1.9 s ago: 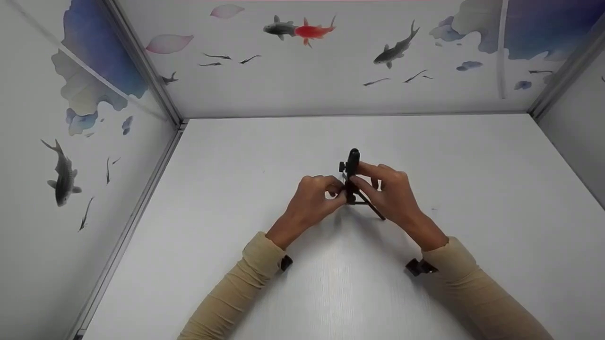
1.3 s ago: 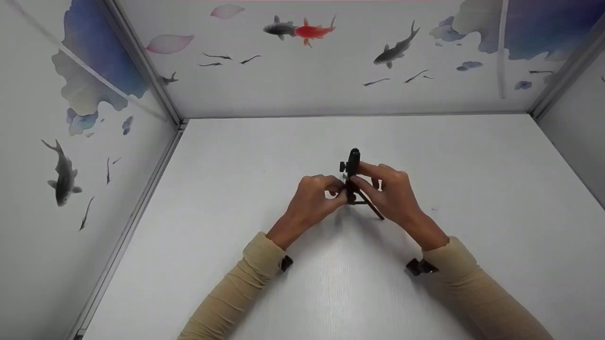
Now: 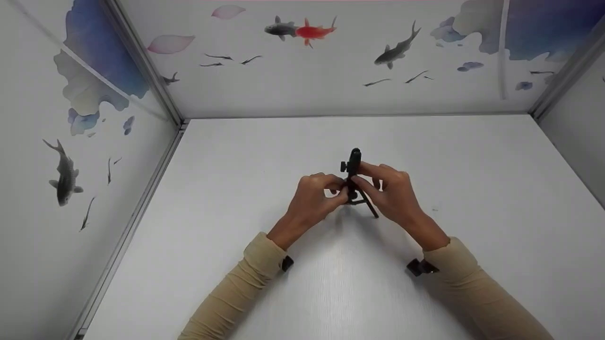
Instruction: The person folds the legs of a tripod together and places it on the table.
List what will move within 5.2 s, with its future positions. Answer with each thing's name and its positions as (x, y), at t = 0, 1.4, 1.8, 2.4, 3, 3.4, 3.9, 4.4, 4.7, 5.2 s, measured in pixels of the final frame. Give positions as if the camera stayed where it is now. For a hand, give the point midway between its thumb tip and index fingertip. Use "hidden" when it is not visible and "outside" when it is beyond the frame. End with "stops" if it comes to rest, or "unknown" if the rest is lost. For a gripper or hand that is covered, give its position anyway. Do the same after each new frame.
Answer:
left hand: (350, 188) (350, 185) (351, 185) (347, 192) (346, 200) stops
right hand: (357, 174) (357, 174) (357, 174) (367, 171) (358, 204) (356, 203) (356, 203) (357, 206) (364, 209) (362, 207)

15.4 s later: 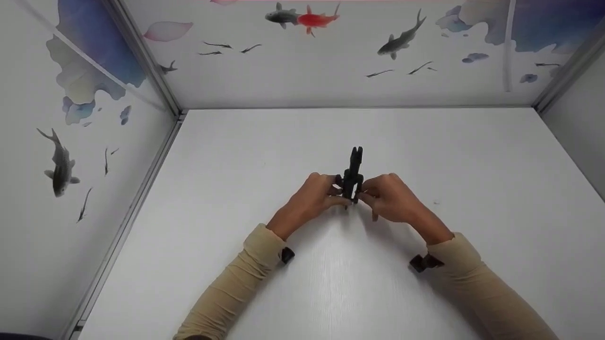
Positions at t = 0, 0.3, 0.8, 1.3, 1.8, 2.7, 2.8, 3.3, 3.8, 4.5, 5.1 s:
small black tripod: (352, 177) (351, 176) (351, 176) (352, 178) (352, 178) (348, 175) (347, 173) (346, 169) (343, 168) (341, 178) (342, 188)
left hand: (356, 197) (356, 197) (355, 193) (355, 164) (355, 162) (347, 157) (345, 156) (337, 155) (330, 152) (315, 173) (315, 186)
right hand: (360, 200) (358, 197) (358, 199) (355, 202) (357, 203) (360, 199) (362, 197) (368, 188) (373, 184) stops

